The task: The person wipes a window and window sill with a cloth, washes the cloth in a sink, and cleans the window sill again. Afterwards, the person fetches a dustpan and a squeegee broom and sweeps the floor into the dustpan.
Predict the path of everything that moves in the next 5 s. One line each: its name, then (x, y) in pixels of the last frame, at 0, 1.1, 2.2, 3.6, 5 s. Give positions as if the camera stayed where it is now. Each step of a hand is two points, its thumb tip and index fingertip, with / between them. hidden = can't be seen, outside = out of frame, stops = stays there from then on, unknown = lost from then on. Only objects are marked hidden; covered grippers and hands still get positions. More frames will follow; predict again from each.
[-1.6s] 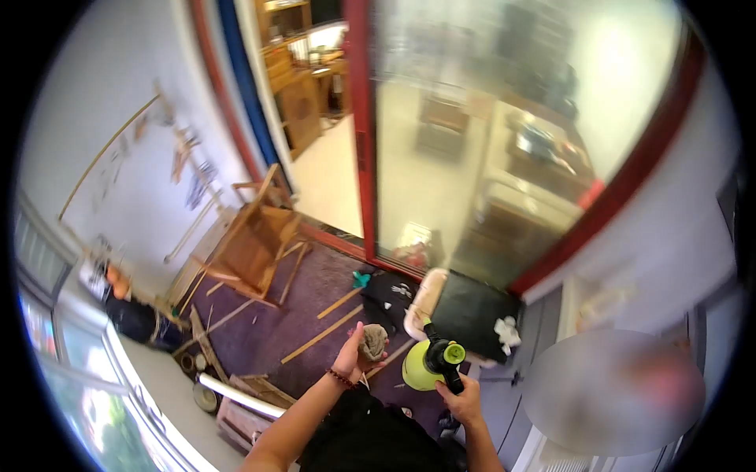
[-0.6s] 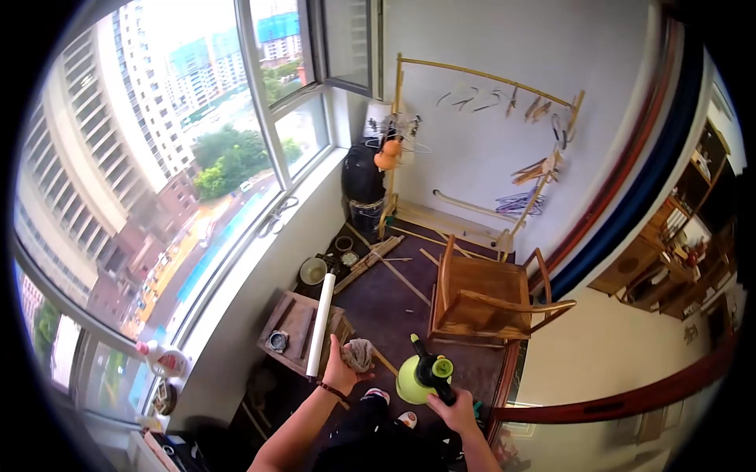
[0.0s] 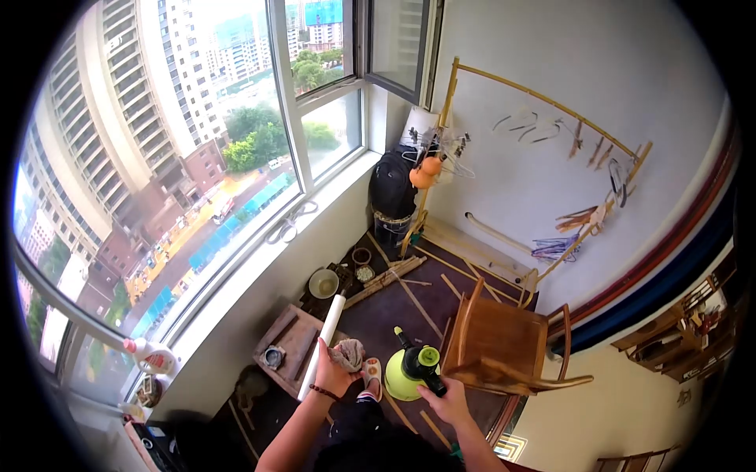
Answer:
green pump spray bottle: (410, 371) (314, 212) (251, 247) stops
gray-brown cleaning cloth: (348, 354) (296, 228) (288, 223) (369, 148) (325, 180)
left hand: (317, 336)/(355, 343) (281, 228)/(296, 222) (287, 221)/(283, 221) (329, 192)/(326, 187) (318, 193)/(315, 188)
right hand: (419, 386)/(427, 391) (315, 194)/(318, 194) (274, 201)/(274, 195) (369, 148)/(370, 144) (320, 189)/(321, 182)

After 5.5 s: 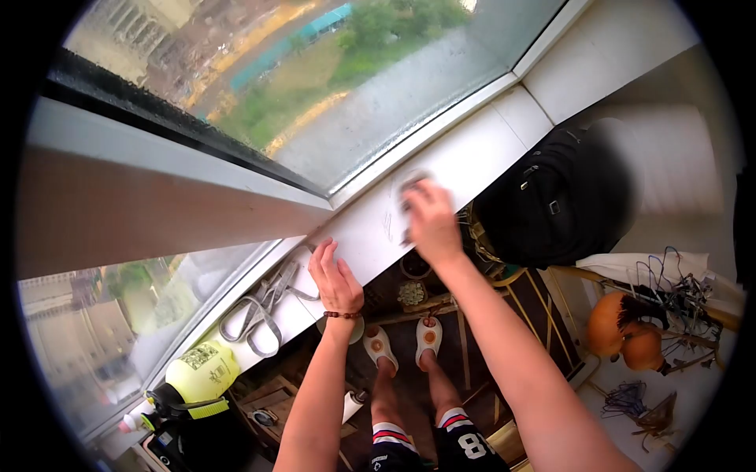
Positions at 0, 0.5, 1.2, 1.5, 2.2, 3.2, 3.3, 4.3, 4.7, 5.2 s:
gray-brown cleaning cloth: (412, 196) (385, 200) (347, 197) (389, 169) (464, 100) (524, 65) outside outside outside (411, 144)
left hand: (339, 262)/(335, 245) (344, 257)/(334, 237) (356, 257)/(343, 242) (348, 255)/(346, 249) stops
right hand: (414, 210)/(408, 195) (395, 207)/(392, 199) (345, 209)/(342, 197) (392, 175)/(388, 165) (475, 97)/(488, 84) (514, 45)/(515, 52) outside outside outside (377, 120)/(397, 120)

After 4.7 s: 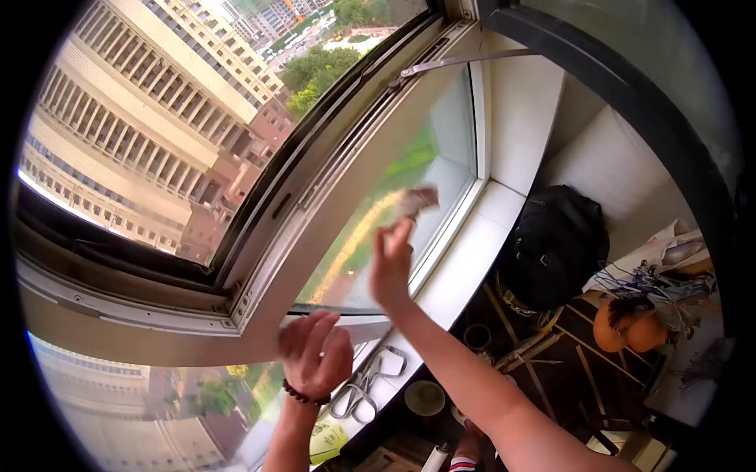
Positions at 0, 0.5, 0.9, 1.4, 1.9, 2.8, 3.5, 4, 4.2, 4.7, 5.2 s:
gray-brown cleaning cloth: (415, 203) (420, 273) (350, 282) (318, 298) (395, 310) (417, 451) outside outside (172, 462) (153, 456) (154, 460)
left hand: (338, 336)/(342, 334) (330, 340)/(334, 342) (322, 362)/(327, 362) (331, 377)/(323, 379) (363, 408)/(362, 408) (400, 457)/(404, 444) outside outside outside outside outside
right hand: (378, 229)/(391, 221) (396, 270)/(410, 259) (317, 330)/(328, 279) (289, 346)/(306, 304) (383, 316)/(383, 318) (431, 447)/(433, 441) outside outside outside/(146, 444) (162, 463)/(145, 461) (157, 458)/(150, 466)

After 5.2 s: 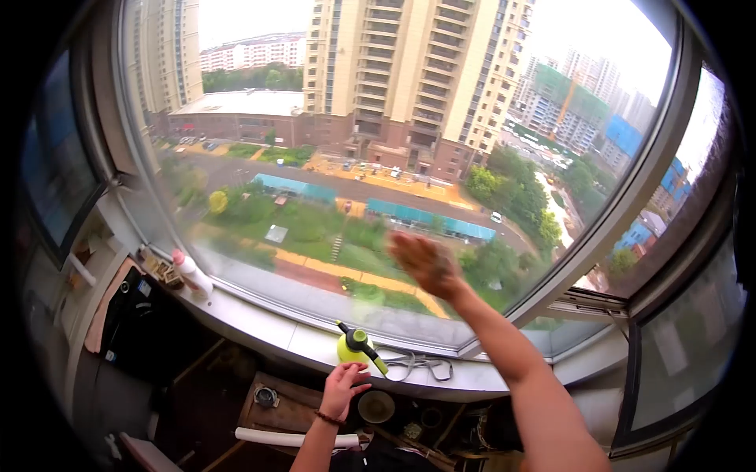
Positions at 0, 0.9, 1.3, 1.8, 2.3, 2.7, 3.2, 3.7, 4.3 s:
gray-brown cleaning cloth: (432, 260) (421, 439) (429, 441) (350, 434) (343, 418) (342, 438) (331, 458) (328, 458) (315, 469)
left hand: (354, 366)/(360, 365) (411, 441)/(415, 438) (414, 437)/(413, 433) (348, 430)/(345, 420) (344, 425)/(345, 415) (324, 439)/(324, 433) (315, 450)/(312, 444) (315, 448)/(310, 439) (298, 460)/(295, 453)
right hand: (416, 256)/(393, 244) (433, 434)/(432, 432) (442, 450)/(439, 436) (391, 428)/(389, 419) (358, 428)/(359, 419) (364, 428)/(363, 427) (384, 395)/(383, 389) (363, 401)/(367, 391) (360, 361)/(365, 361)

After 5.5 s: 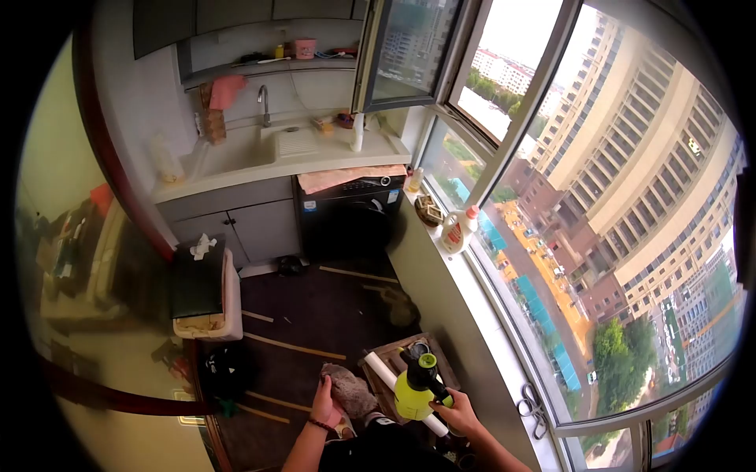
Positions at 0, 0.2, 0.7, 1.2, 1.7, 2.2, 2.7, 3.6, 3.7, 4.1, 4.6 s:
green pump spray bottle: (417, 389) (382, 374) (258, 327) (186, 350) (140, 435) (111, 457) hidden hidden hidden hidden hidden
gray-brown cleaning cloth: (350, 391) (319, 381) (218, 336) (176, 387) (146, 467) hidden hidden hidden hidden hidden hidden
left hand: (327, 375)/(337, 369) (293, 369)/(308, 363) (199, 337)/(211, 327) (175, 378)/(174, 380) (140, 465)/(144, 471) unknown
right hand: (430, 405)/(434, 400) (399, 389)/(405, 385) (288, 335)/(288, 327) (208, 341)/(202, 339) (143, 427)/(142, 421) (114, 456)/(115, 450) unknown

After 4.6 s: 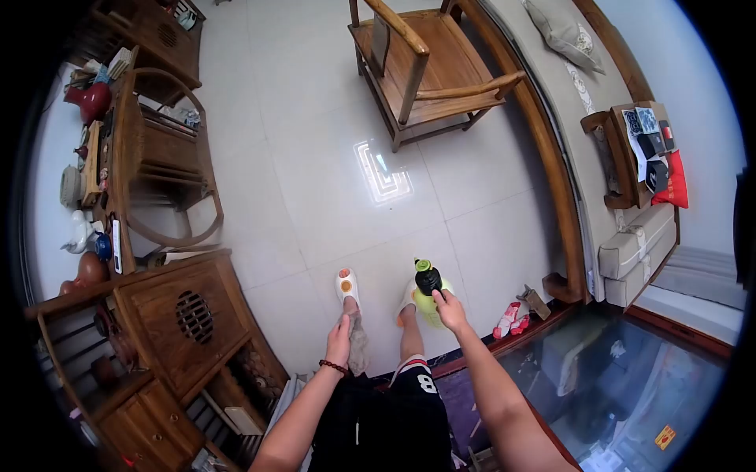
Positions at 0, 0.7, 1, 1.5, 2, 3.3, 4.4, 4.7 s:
green pump spray bottle: (431, 294) (435, 276) (425, 259) (416, 249) (421, 248) (425, 252) (503, 281) (475, 272)
gray-brown cleaning cloth: (357, 346) (394, 345) (383, 329) (366, 303) (373, 300) (350, 322) (424, 308) (420, 311)
left hand: (345, 315)/(357, 318) (386, 321)/(393, 324) (478, 393)/(481, 380) (365, 285)/(367, 285) (370, 283)/(371, 282) (340, 304)/(345, 304) (423, 286)/(423, 289) (419, 291)/(414, 290)
right hand: (434, 291)/(437, 296) (437, 271)/(435, 282) (433, 252)/(428, 264) (421, 246)/(418, 256) (425, 248)/(421, 256) (442, 236)/(437, 247) (512, 275)/(505, 282) (484, 273)/(477, 279)

